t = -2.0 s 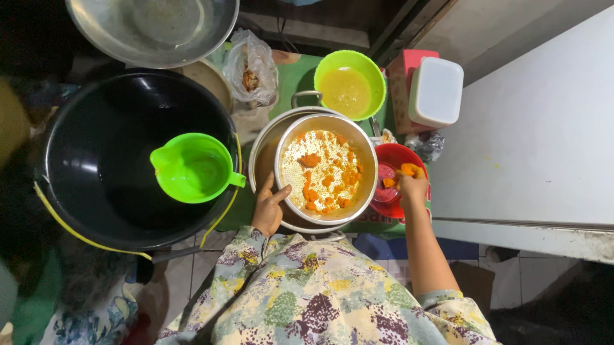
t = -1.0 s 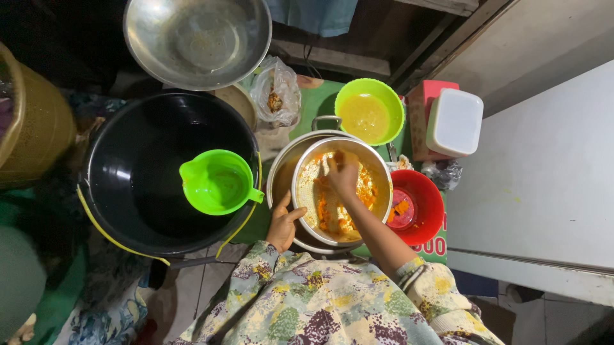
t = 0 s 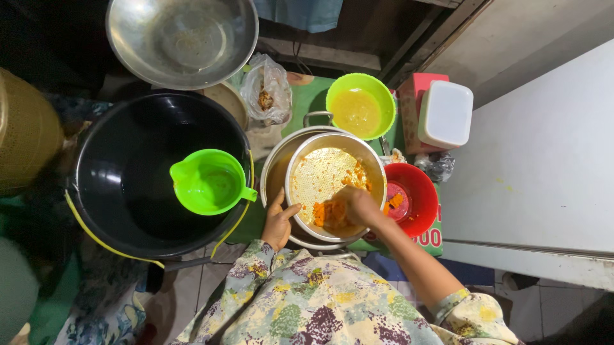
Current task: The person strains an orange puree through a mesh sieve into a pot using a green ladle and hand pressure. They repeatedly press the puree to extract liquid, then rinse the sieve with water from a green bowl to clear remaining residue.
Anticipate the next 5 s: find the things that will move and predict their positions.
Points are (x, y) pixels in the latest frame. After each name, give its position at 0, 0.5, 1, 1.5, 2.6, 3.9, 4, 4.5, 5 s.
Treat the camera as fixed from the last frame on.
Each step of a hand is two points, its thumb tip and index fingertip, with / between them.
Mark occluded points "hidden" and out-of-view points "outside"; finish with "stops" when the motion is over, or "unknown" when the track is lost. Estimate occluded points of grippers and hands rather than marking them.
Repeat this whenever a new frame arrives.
clump of orange pulp: (331, 212) (327, 210) (327, 210) (327, 210) (317, 218) (333, 200) (338, 197) (349, 166) (337, 174)
left hand: (298, 206)/(287, 187) (297, 205)/(286, 185) (296, 206)/(287, 184) (296, 205)/(286, 183) (291, 200)/(282, 182) stops
right hand: (351, 203)/(336, 197) (369, 196)/(361, 194) (356, 185)/(351, 168) (353, 182)/(350, 169) (320, 225)/(316, 222) (330, 183)/(325, 185) (336, 182)/(329, 179) (343, 155)/(344, 177) (327, 165)/(334, 187)

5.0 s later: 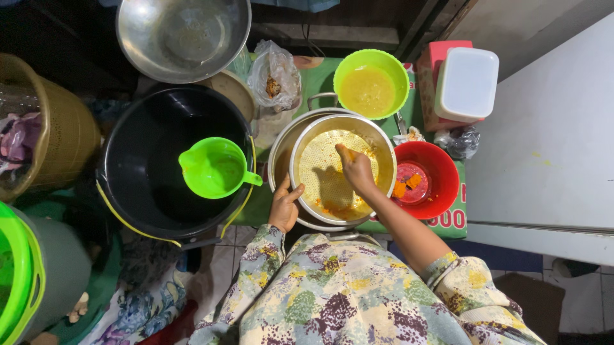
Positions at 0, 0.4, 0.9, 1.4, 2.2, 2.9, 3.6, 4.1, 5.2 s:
clump of orange pulp: (348, 155) (349, 163) (350, 167) (419, 158) (409, 182) stops
small clump of orange pulp: hidden hidden hidden (332, 208) (332, 208) (332, 208) (332, 208) (317, 202) (350, 200)
right hand: (338, 147)/(347, 169) (340, 154)/(345, 168) (343, 158)/(347, 173) (413, 157)/(415, 156) (350, 172)/(345, 160) (349, 211)/(346, 200) (344, 178)/(329, 164) (315, 204)/(308, 195) (348, 205)/(350, 200)

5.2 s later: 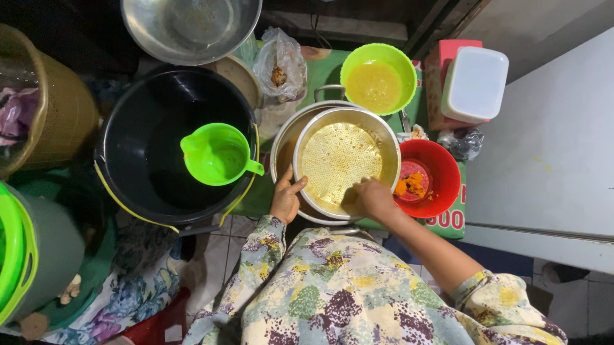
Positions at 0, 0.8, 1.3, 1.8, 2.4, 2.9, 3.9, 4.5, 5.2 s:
small clump of orange pulp: (355, 196) (332, 198) (352, 181) (369, 169) (370, 169) (368, 180) (377, 170) (348, 181) (371, 163)
right hand: (351, 202)/(353, 197) (338, 203)/(331, 200) (350, 187)/(342, 180) (365, 167)/(360, 160) (368, 168)/(366, 167) (372, 187)/(366, 178) (374, 174)/(374, 173) (349, 178)/(341, 176) (371, 162)/(366, 159)

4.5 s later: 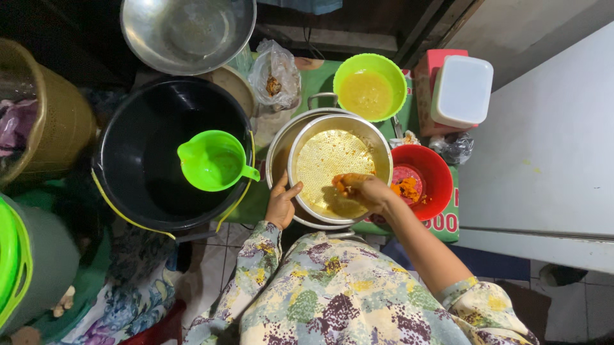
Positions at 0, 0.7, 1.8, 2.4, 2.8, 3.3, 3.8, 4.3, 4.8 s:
red plastic bowl: (419, 182) (419, 182) (419, 182) (419, 182) (419, 182) (416, 183) (413, 184) (466, 142) (478, 91)
small clump of orange pulp: (342, 185) (364, 166) (434, 171) hidden hidden hidden hidden hidden hidden
right hand: (344, 183)/(335, 180) (364, 166)/(359, 163) (433, 176)/(428, 165) (346, 186)/(346, 173) (353, 194)/(345, 186) (441, 194)/(430, 208) (413, 198)/(401, 213) (466, 168)/(453, 180) (478, 111)/(463, 121)

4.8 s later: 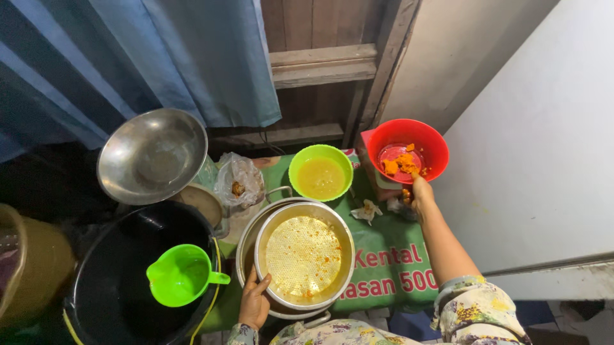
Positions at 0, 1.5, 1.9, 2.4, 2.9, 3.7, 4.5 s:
lime green plastic bowl: (320, 172) (321, 166) (319, 156) (330, 163) (388, 230) (392, 252) (387, 256)
right hand: (414, 168)/(405, 178) (328, 189)/(328, 191) (331, 183)/(332, 187) (352, 193)/(353, 200) (409, 267)/(410, 274) (402, 285)/(404, 294) (384, 270)/(397, 242)

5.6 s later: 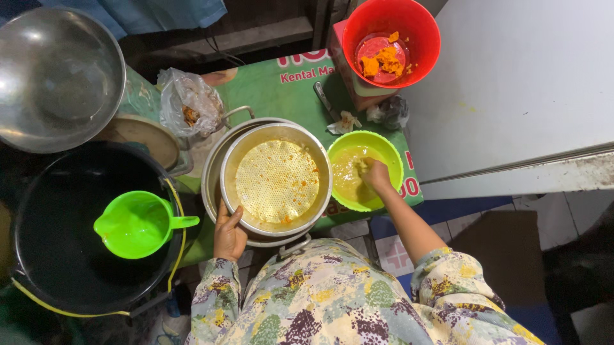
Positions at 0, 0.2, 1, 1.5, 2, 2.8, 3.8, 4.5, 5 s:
right hand: (359, 168)/(362, 160) (356, 171)/(361, 164) (358, 187)/(353, 174) (340, 185)/(342, 158) (353, 196)/(346, 180) (360, 168)/(353, 168) (354, 169)/(359, 166) (341, 188)/(341, 168) (342, 181)/(339, 176)

